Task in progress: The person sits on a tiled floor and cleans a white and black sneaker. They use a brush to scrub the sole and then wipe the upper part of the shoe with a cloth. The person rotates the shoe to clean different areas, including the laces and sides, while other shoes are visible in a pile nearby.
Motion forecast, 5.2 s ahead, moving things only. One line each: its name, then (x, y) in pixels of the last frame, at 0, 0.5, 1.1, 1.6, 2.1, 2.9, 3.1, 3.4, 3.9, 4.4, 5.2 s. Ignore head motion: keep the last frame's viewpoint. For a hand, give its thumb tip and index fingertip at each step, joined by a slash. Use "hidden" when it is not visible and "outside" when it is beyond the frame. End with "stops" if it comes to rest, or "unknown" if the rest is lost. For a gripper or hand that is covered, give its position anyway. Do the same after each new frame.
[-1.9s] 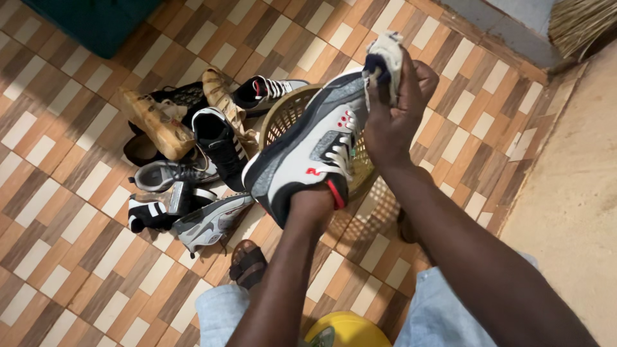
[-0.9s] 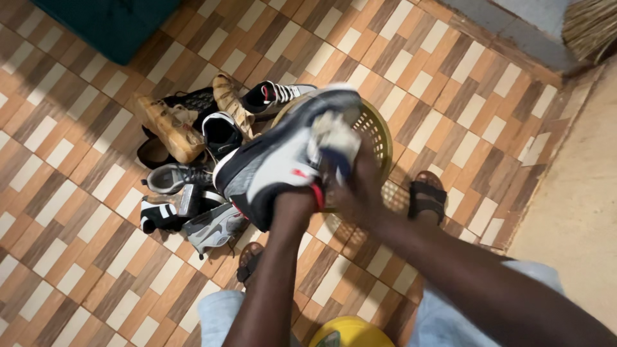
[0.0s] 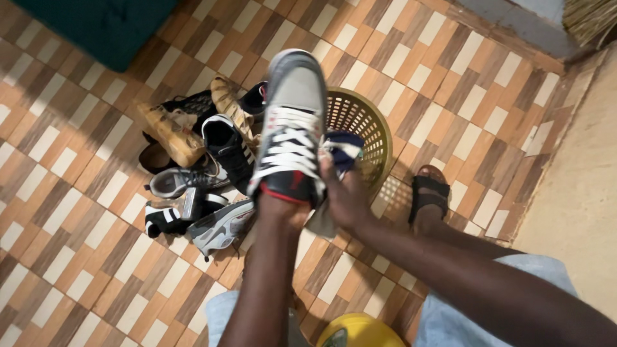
grey, white and black sneaker with red trim: (291, 130) (299, 136) (332, 144) (309, 135) (251, 125) (253, 127) (239, 117) (337, 136) (256, 112) (298, 123) (306, 116)
white and navy cloth: (337, 164) (357, 131) (369, 103) (347, 120) (295, 189) (302, 179) (293, 172) (384, 69) (309, 168) (340, 100) (352, 92)
left hand: (290, 143)/(296, 132) (296, 159)/(306, 148) (336, 153)/(340, 146) (320, 152)/(325, 157) (256, 140)/(254, 135) (252, 128)/(252, 120) (248, 138)/(256, 123) (356, 160)/(359, 164) (283, 142)/(290, 131) (321, 145)/(323, 148) (325, 139)/(328, 146)
right hand: (326, 161)/(320, 153) (339, 130)/(339, 128) (354, 117)/(378, 81) (344, 116)/(357, 92) (306, 205)/(301, 166) (306, 182)/(301, 148) (301, 177)/(284, 151) (387, 71)/(398, 29) (318, 172)/(313, 134) (333, 126)/(355, 83) (346, 115)/(372, 79)

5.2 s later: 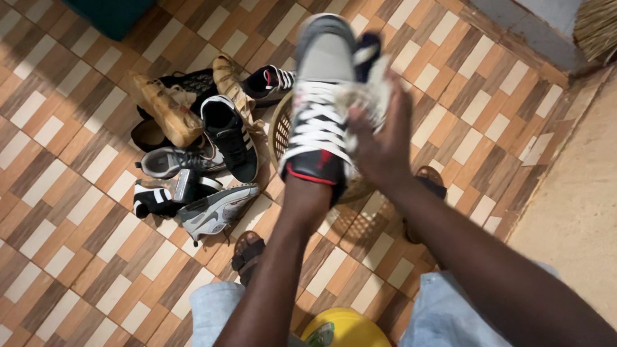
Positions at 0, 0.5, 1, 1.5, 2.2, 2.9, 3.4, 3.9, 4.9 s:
grey, white and black sneaker with red trim: (320, 106) (345, 118) (315, 109) (302, 104) (334, 125) (346, 120) (246, 113) (281, 130) (255, 127)
white and navy cloth: (366, 87) (401, 60) (352, 141) (342, 140) (377, 73) (392, 72) (322, 201) (350, 114) (301, 172)
left hand: (336, 132)/(339, 139) (353, 155)/(356, 149) (333, 161)/(332, 153) (319, 129)/(323, 128) (345, 149)/(351, 158) (360, 151)/(361, 162) (219, 122)/(223, 99) (304, 150)/(303, 135) (301, 159)/(310, 171)
right hand: (359, 110)/(388, 76) (387, 69)/(434, 38) (342, 142)/(360, 122) (338, 152)/(342, 113) (366, 83)/(402, 50) (388, 67)/(415, 38) (321, 194)/(320, 178) (342, 135)/(351, 107) (316, 186)/(310, 164)

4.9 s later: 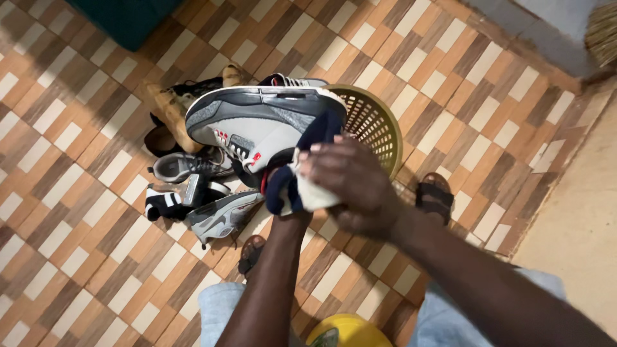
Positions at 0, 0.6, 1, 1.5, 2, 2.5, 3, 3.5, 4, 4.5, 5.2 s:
grey, white and black sneaker with red trim: (260, 130) (244, 130) (254, 128) (252, 129) (256, 132) (291, 103) (280, 138) (286, 132) (266, 133) (298, 122) (303, 133)
white and navy cloth: (304, 173) (330, 114) (325, 123) (337, 122) (342, 125) (331, 138) (334, 103) (366, 112) (297, 157) (267, 167) (280, 159)
left hand: (306, 161)/(314, 173) (306, 174)/(310, 176) (304, 172)/(311, 179) (303, 170)/(308, 174) (292, 165)/(299, 180) (306, 145)/(316, 136) (277, 145)/(299, 131) (257, 150)/(291, 133) (271, 144)/(292, 126) (269, 150)/(288, 133) (268, 155)/(301, 133)
right hand: (319, 187)/(311, 165) (315, 147)/(329, 109) (331, 151)/(330, 116) (326, 146)/(343, 110) (341, 130)/(353, 104) (331, 145)/(336, 119) (329, 134)/(339, 102) (360, 133)/(364, 100) (313, 180)/(309, 148) (280, 193)/(281, 165) (291, 191)/(290, 159)

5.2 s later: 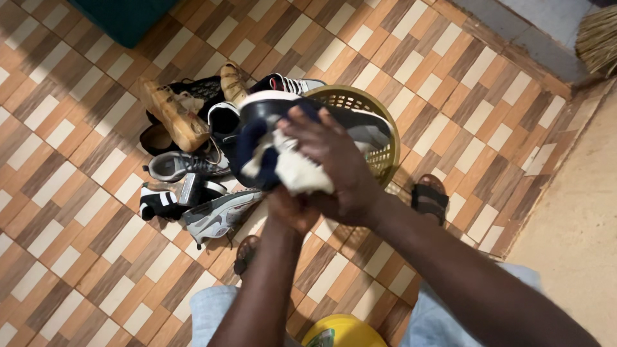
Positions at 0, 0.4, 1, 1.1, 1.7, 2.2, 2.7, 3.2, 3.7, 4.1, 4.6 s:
grey, white and black sneaker with red trim: (304, 130) (270, 131) (275, 130) (263, 126) (267, 128) (311, 121) (271, 131) (264, 132) (271, 126) (271, 135) (273, 134)
white and navy cloth: (281, 154) (337, 121) (306, 148) (336, 120) (302, 142) (271, 144) (328, 121) (331, 134) (300, 156) (309, 129) (347, 124)
left hand: (269, 151)/(302, 130) (246, 134)/(281, 114) (283, 131)/(306, 127) (255, 126)/(284, 109) (265, 134)/(298, 119) (281, 142)/(304, 127) (272, 132)/(296, 114) (244, 132)/(275, 111) (264, 140)/(291, 121) (282, 144)/(303, 124) (256, 144)/(292, 126)
right hand: (292, 187)/(292, 154) (346, 148)/(344, 114) (310, 177)/(310, 140) (341, 156)/(339, 119) (307, 174)/(308, 134) (283, 188)/(283, 154) (322, 149)/(325, 118) (334, 160)/(332, 129) (308, 189)/(309, 161) (306, 163)/(311, 118) (343, 151)/(350, 120)

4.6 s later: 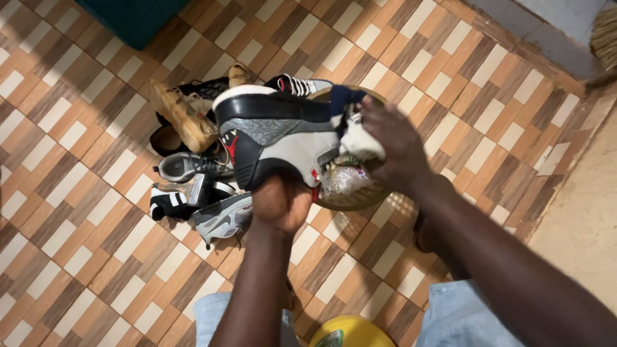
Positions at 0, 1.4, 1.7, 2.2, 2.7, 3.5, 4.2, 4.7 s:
grey, white and black sneaker with red trim: (280, 135) (280, 134) (320, 135) (277, 133) (291, 143) (282, 140) stops
white and navy cloth: (354, 125) (360, 121) (298, 164) (357, 123) (353, 135) (348, 121) (351, 136) (345, 142)
left hand: (263, 146)/(299, 127) (260, 137)/(288, 117) (299, 161)/(321, 150) (260, 138)/(286, 117) (289, 148)/(320, 141) (255, 146)/(290, 124) (259, 142)/(300, 121) (277, 142)/(307, 127)
right hand: (349, 152)/(357, 122) (363, 146)/(365, 118) (308, 203)/(307, 166) (351, 153)/(355, 122) (338, 146)/(364, 115) (353, 140)/(344, 110) (356, 155)/(344, 134) (340, 165)/(347, 130)

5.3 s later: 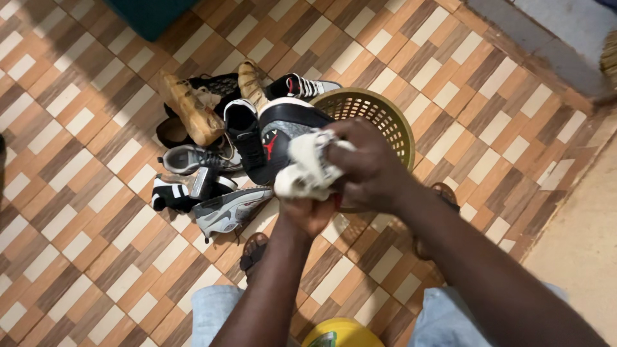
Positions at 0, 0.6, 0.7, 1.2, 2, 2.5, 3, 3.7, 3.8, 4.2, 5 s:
grey, white and black sneaker with red trim: (287, 135) (287, 128) (283, 137) (305, 125) (282, 132) (321, 123) (308, 104) (320, 130) (328, 157) (317, 140) (317, 155)
white and navy cloth: (310, 166) (305, 161) (321, 156) (314, 152) (315, 149) (423, 91) (319, 166) (362, 142) (400, 103) (356, 173) (334, 156)
left hand: (306, 155)/(332, 143) (307, 154)/(323, 141) (300, 150)/(319, 135) (307, 144)/(330, 134) (301, 151)/(321, 137) (288, 136)/(310, 116) (308, 161)/(313, 150) (323, 154)/(326, 147) (343, 174)/(347, 166) (330, 162)/(336, 156) (340, 169)/(347, 164)
right hand: (325, 177)/(320, 157) (307, 191)/(306, 147) (322, 180)/(324, 134) (312, 172)/(327, 138) (311, 175)/(311, 148) (412, 97)/(408, 81) (343, 174)/(329, 175) (349, 152)/(354, 139) (384, 107)/(404, 95) (353, 175)/(332, 175) (335, 166)/(343, 140)

